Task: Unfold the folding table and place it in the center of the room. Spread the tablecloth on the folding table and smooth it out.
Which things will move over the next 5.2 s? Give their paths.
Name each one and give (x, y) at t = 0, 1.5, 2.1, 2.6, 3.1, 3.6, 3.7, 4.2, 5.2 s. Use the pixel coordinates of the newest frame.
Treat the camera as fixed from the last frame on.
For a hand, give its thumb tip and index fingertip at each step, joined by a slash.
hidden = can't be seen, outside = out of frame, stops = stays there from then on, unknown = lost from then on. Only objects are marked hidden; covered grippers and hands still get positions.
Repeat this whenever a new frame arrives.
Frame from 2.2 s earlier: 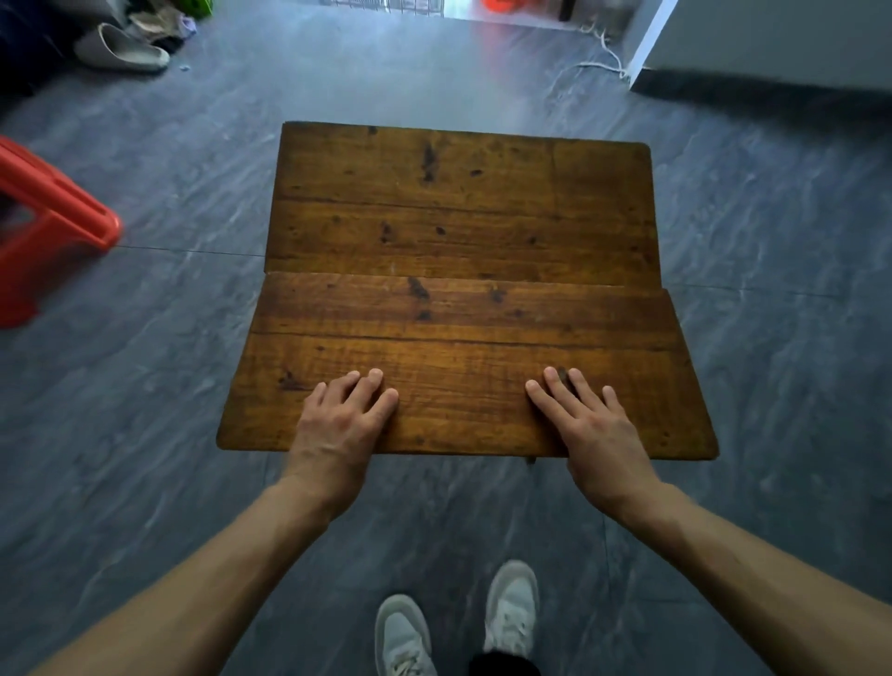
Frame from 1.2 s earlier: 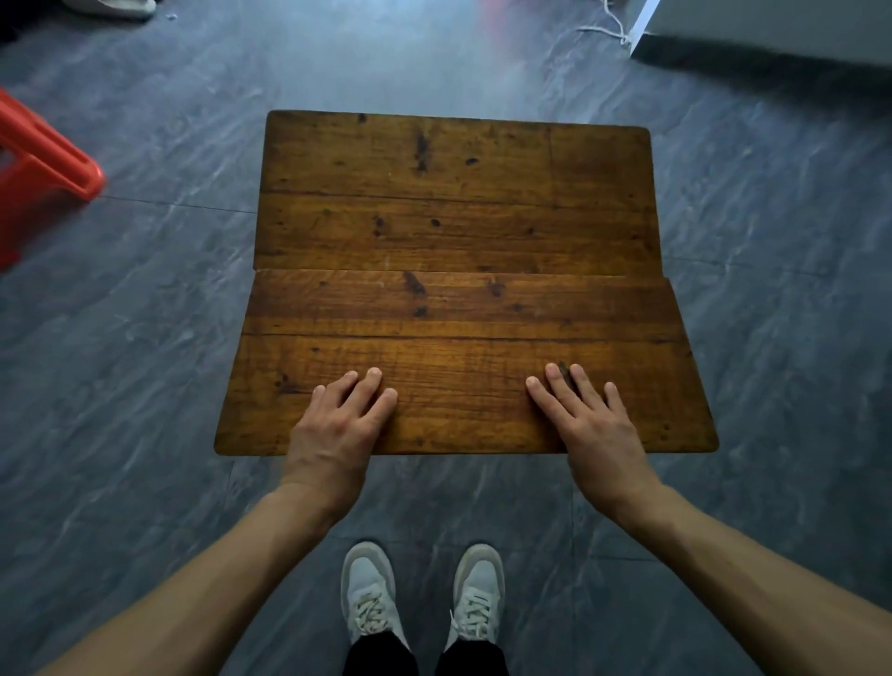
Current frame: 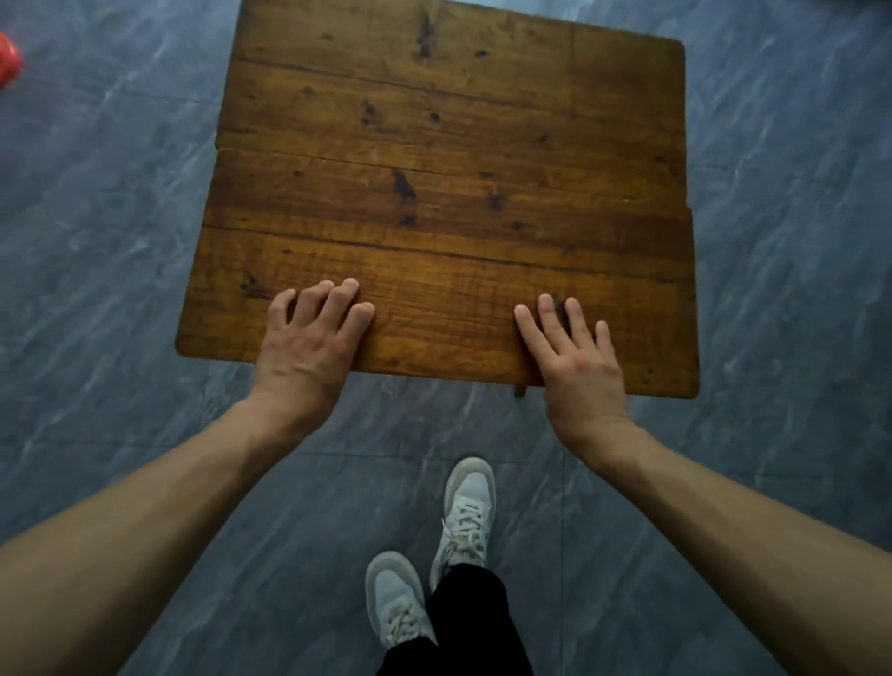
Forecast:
wooden folding table: (453, 181) (491, 201) stops

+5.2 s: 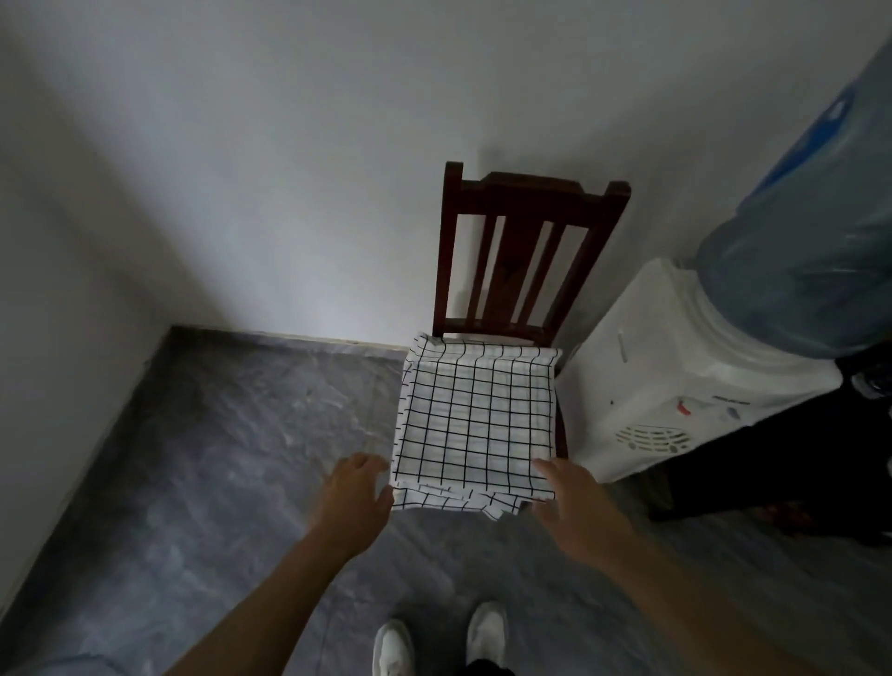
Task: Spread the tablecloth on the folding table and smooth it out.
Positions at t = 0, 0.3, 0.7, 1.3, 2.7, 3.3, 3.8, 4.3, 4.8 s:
white checkered tablecloth: (475, 425) (475, 425) (475, 425) (478, 416) (559, 392) outside hidden hidden hidden
left hand: (390, 480)/(389, 461) (393, 472)/(393, 456) (383, 483)/(408, 456) (413, 442)/(412, 442) (546, 242)/(546, 242) outside unknown
right hand: (530, 496)/(534, 453) (507, 492)/(512, 459) (475, 500)/(479, 467) (478, 485)/(484, 468) (724, 313)/(763, 329) outside unknown

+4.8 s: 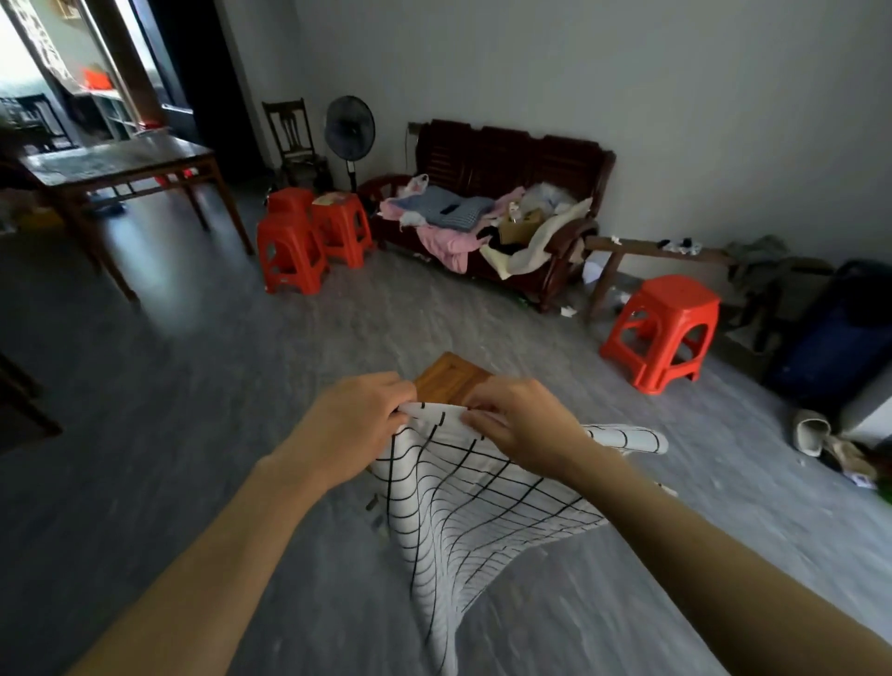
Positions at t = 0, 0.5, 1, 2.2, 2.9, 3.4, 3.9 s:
white checkered tablecloth: (467, 502) (330, 458) (284, 455) (264, 447) (213, 411) (227, 332) (228, 296)
left hand: (408, 415)/(405, 417) (306, 383)/(309, 380) (279, 355)/(254, 322) (211, 352)/(208, 347) (157, 323)/(148, 317) (193, 272)/(169, 264) (193, 247)/(177, 233)
right hand: (461, 413)/(467, 421) (328, 387)/(324, 380) (281, 366)/(308, 379) (331, 341)/(331, 343) (290, 332)/(299, 330) (314, 275)/(316, 271) (298, 247)/(303, 245)

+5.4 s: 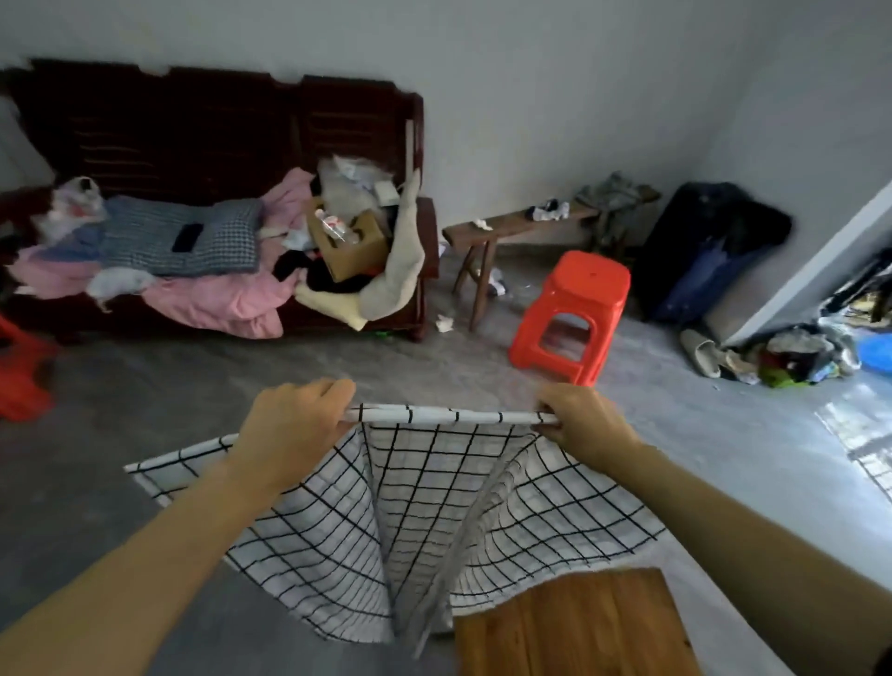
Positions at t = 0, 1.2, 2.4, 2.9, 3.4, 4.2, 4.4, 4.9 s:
white checkered tablecloth: (425, 509) (684, 486) (743, 638) (666, 659) outside outside outside outside
left hand: (344, 426)/(330, 407) (633, 438)/(618, 425) outside outside outside outside outside outside
right hand: (539, 430)/(546, 420) outside/(884, 442) outside outside outside outside outside outside

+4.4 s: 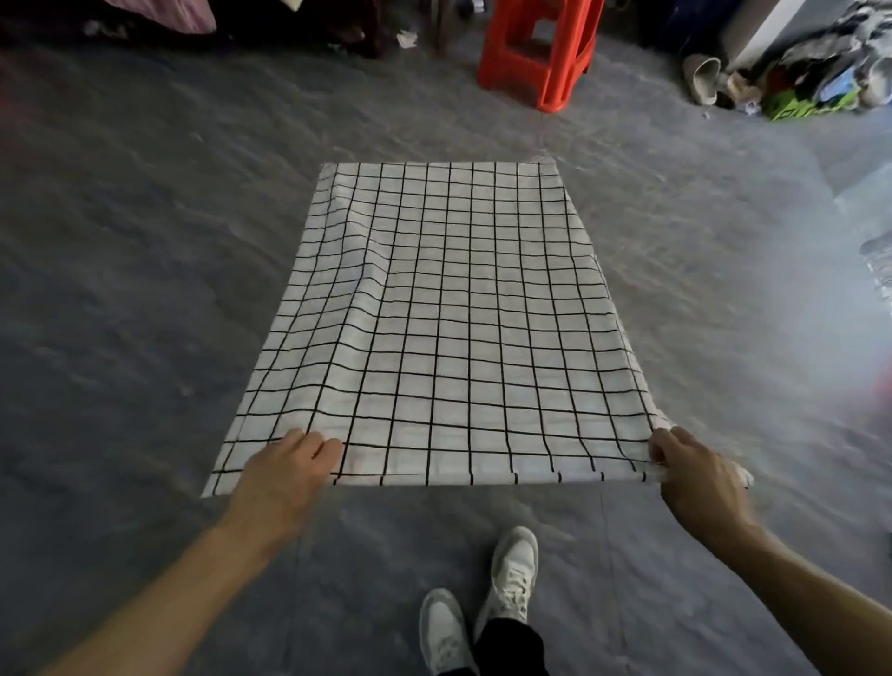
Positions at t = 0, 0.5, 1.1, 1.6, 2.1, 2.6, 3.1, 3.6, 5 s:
white checkered tablecloth: (446, 314) (447, 318) (436, 315) (436, 315) (436, 315) (436, 315) (436, 315) (436, 315) (461, 288)
left hand: (272, 502)/(318, 471) (392, 526)/(383, 515) (447, 438)/(438, 414) (485, 416)/(487, 359) (498, 354)/(489, 316) (490, 272)/(483, 235) (467, 209)/(463, 180) (469, 195)/(454, 157) (336, 177)/(338, 178)
right hand: (685, 484)/(666, 468) (581, 519)/(589, 485) (554, 436)/(556, 390) (558, 419)/(554, 357) (522, 351)/(524, 310) (495, 285)/(499, 242) (474, 205)/(479, 177) (475, 184)/(487, 161) (406, 196)/(411, 166)

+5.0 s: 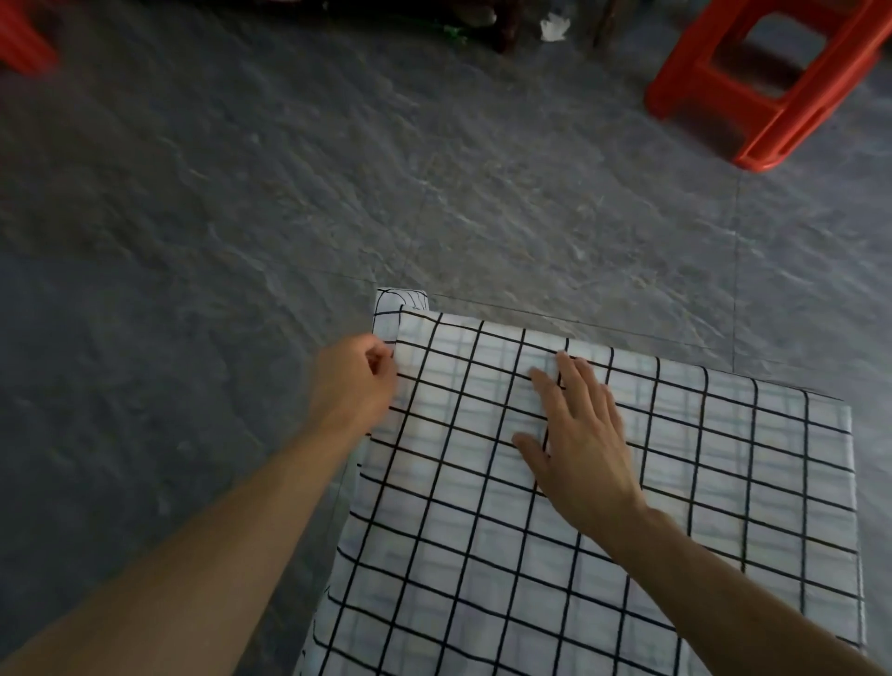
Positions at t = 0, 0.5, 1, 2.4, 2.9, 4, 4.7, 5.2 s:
white checkered tablecloth: (571, 551) (572, 553) (565, 558) (471, 540) (471, 540) (471, 540) (471, 540) (468, 521)
left hand: (387, 356)/(392, 356) (383, 358)/(384, 368) (348, 396)/(349, 407) (712, 438)/(721, 376) (672, 440)/(708, 392) (813, 614)/(826, 527) outside outside
right hand: (513, 430)/(535, 363) (509, 429)/(533, 359) (483, 456)/(500, 381) (691, 435)/(736, 381) (837, 451)/(860, 414) outside outside outside

